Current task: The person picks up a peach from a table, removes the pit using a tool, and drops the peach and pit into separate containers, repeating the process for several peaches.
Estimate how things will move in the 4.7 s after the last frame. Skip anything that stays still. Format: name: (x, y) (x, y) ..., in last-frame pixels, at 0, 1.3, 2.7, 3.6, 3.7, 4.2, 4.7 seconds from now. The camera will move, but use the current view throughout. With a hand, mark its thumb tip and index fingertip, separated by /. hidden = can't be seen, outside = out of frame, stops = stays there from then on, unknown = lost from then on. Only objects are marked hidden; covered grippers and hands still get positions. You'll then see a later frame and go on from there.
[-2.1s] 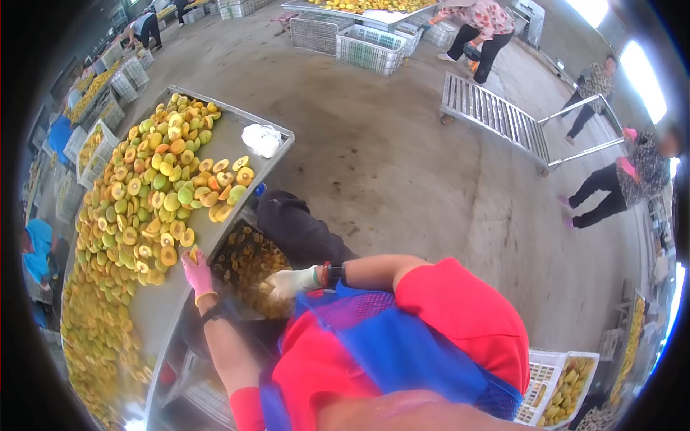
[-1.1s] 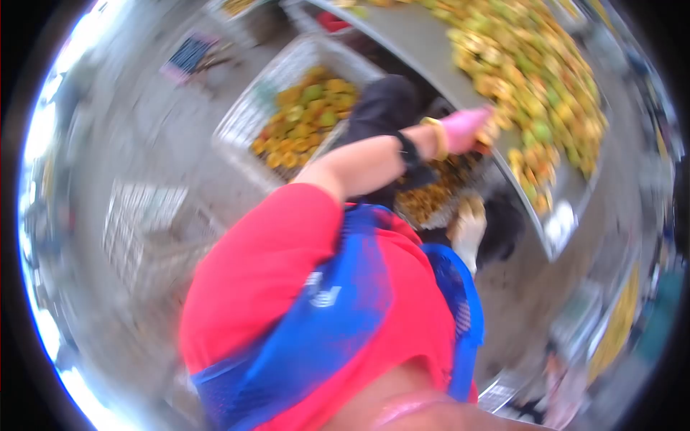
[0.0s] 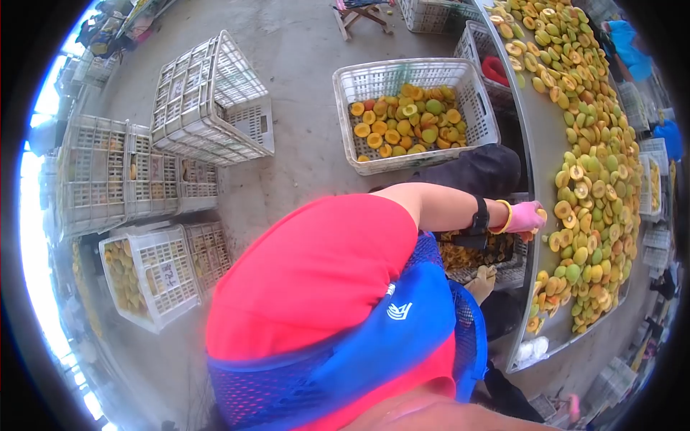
metal pitting knife: (486, 274) (494, 290) (488, 285) (526, 309) (528, 317) (523, 314) (519, 312)
yellow peach half: (540, 215) (548, 219) (550, 221) (537, 296) (532, 298) (519, 304) (536, 296)
left hand: (543, 227)/(541, 214) (559, 209)/(556, 204) (544, 228)/(554, 215) (546, 293)/(550, 292) (534, 302)/(538, 296) (527, 300)/(524, 304) (550, 290)/(546, 295)
right hand: (489, 270)/(487, 271) (483, 289)/(484, 290) (480, 283)/(478, 285) (523, 300)/(521, 300) (523, 303)/(524, 304) (514, 302)/(520, 307) (511, 304)/(516, 307)

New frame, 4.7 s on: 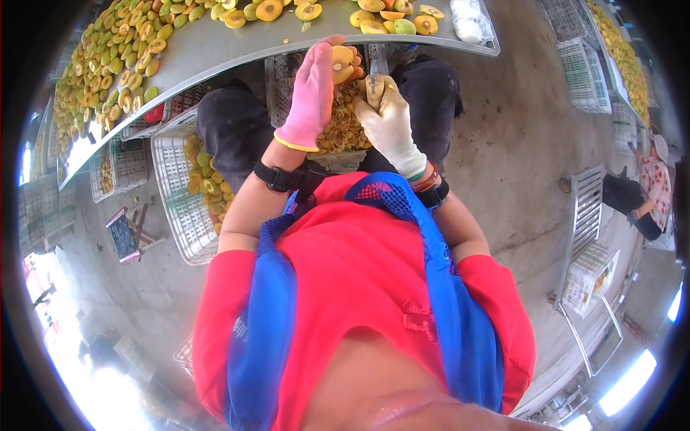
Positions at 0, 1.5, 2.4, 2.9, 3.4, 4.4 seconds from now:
metal pitting knife: (374, 80) (368, 107) (342, 102) (356, 105) (362, 105) (346, 110)
yellow peach half: (342, 64) (368, 86) (316, 62) (323, 74) (337, 82) (256, 91)
left hand: (323, 46)/(344, 42) (357, 70)/(373, 70) (304, 40)/(325, 42) (324, 58)/(323, 49) (345, 88)/(344, 68) (225, 78)/(264, 66)
right hand: (360, 97)/(366, 87) (354, 142)/(367, 137) (337, 134)/(339, 129) (349, 121)/(351, 111) (356, 123)/(358, 113) (347, 126)/(350, 125)

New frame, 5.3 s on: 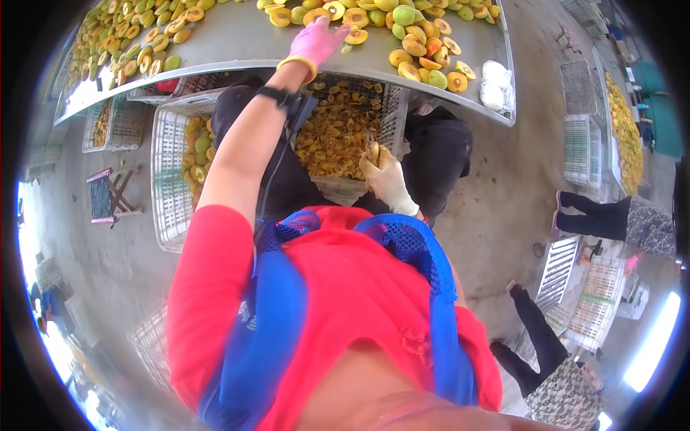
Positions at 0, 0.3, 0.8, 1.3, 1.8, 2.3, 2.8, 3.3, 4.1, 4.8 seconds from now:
metal pitting knife: (372, 145) (380, 145) (394, 121) (390, 136) (392, 142) (382, 151) (382, 159) (377, 148) (374, 141) (380, 123)
yellow-green peach half: (356, 37) (364, 38) (371, 85) (388, 123) (390, 132) (393, 134) (390, 144) hidden hidden hidden
orange peach half: (316, 16) (316, 16) (316, 16) (316, 16) (316, 16) (316, 16) (316, 16) (316, 16) (328, 27) (364, 95)
left hand: (346, 30)/(323, 21) (366, 39)/(346, 26) (378, 74)/(394, 70) (383, 94)/(401, 106) (380, 103)/(404, 115) (382, 116)/(403, 117) (384, 114)/(404, 140) (250, 84)/(250, 85) (331, 33)/(320, 14) (367, 83)/(372, 84)
right hand: (363, 160)/(368, 162) (369, 158)/(374, 160) (377, 153)/(379, 144) (377, 162)/(384, 156) (373, 166)/(377, 166) (370, 160)/(373, 155) (366, 181)/(373, 185) (366, 169)/(371, 177) (366, 158)/(370, 163) (365, 155)/(366, 149)

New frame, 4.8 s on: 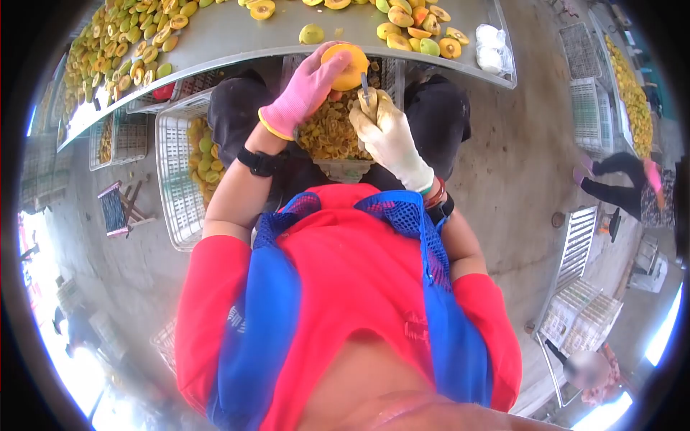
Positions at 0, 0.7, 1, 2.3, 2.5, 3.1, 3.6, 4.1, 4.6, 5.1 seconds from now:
metal pitting knife: (365, 91) (361, 106) (362, 119) (359, 110) (363, 104) (375, 101) (380, 102) (377, 102) (378, 111) (366, 102)
orange peach half: (345, 66) (358, 85) (359, 98) hidden hidden hidden hidden hidden hidden hidden
green-skinned peach half: (312, 34) (312, 34) (312, 34) (318, 34) (331, 24) (353, 72) (368, 93) (371, 83) (366, 90) (358, 92)
left hand: (344, 52)/(353, 54) (350, 80)/(361, 70) (352, 91)/(369, 80) (326, 35)/(309, 19) (336, 29)/(329, 14) (343, 86)/(357, 47) (350, 78)/(372, 69) (358, 91)/(370, 69) (365, 103)/(373, 73) (348, 77)/(374, 65)
right hand: (354, 125)/(354, 119) (348, 133)/(354, 133) (347, 145)/(355, 149) (352, 131)/(356, 136) (356, 128)/(360, 132) (362, 128)/(366, 130) (362, 125)/(363, 120) (358, 125)/(356, 116) stops

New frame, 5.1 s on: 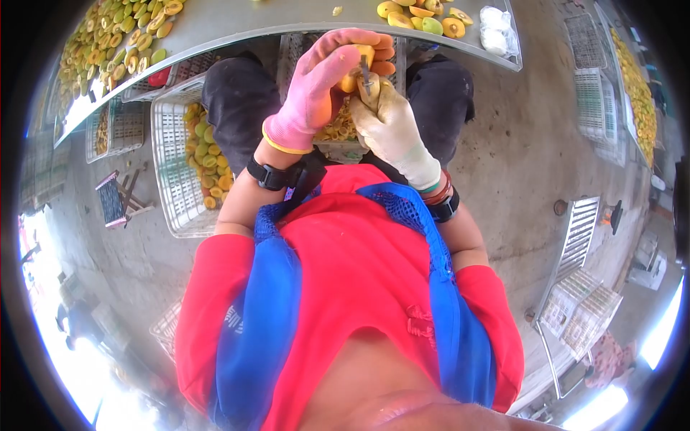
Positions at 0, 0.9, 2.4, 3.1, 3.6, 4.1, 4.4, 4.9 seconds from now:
metal pitting knife: (365, 75) (359, 92) (354, 93) (342, 79) (357, 51) (356, 66) (352, 81) (348, 85)
golden peach half: hidden hidden hidden outside (322, 17) (356, 47) (353, 53) (351, 66)
left hand: (346, 46)/(375, 36) (349, 41)/(379, 57) (182, 64)/(171, 71) outside outside/(340, 6) (338, 24)/(360, 31) (337, 33)/(356, 37) (333, 40)/(364, 52)
right hand: (353, 99)/(356, 94) (346, 113)/(351, 119) (345, 123)/(348, 124) (334, 96)/(342, 101) (340, 85)/(343, 79) (345, 91)/(346, 83) (337, 97)/(341, 93) (332, 110)/(340, 116)

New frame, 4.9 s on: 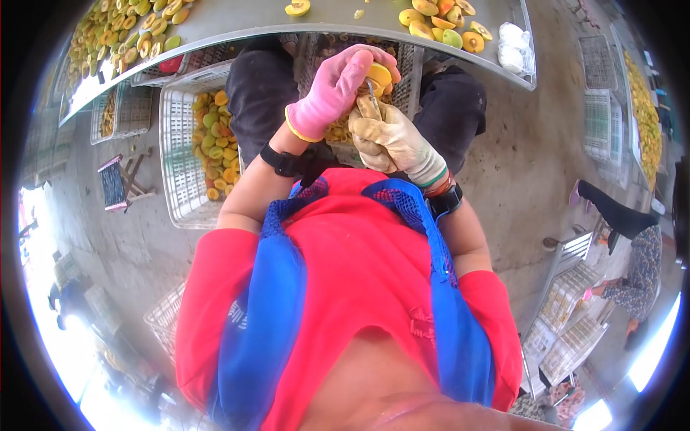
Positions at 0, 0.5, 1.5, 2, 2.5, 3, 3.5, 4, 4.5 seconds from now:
metal pitting knife: (372, 97) (358, 103) (370, 82) (372, 76) (380, 93) (379, 99) (371, 111) (364, 107) (390, 94)
golden peach half: (377, 79) (296, 56) hidden hidden hidden hidden hidden hidden hidden
yellow-green peach half: (298, 8) (298, 8) outside (363, 61) (383, 79) (390, 85) (385, 98) (247, 58) hidden
left hand: (363, 51)/(390, 64) (263, 37)/(296, 34) (321, 10)/outside (344, 31)/(382, 49) (353, 49)/(395, 66) (363, 60)/(400, 70) (375, 58)/(394, 89) (226, 43)/(246, 47) (399, 22)/(376, 15)
right hand: (354, 121)/(360, 127) (344, 125)/(346, 126) (359, 100)/(364, 105) (359, 102)/(364, 97) (364, 121)/(367, 123) (364, 123)/(368, 127) (358, 138)/(364, 142) (356, 130)/(358, 130) (377, 109)/(380, 111)

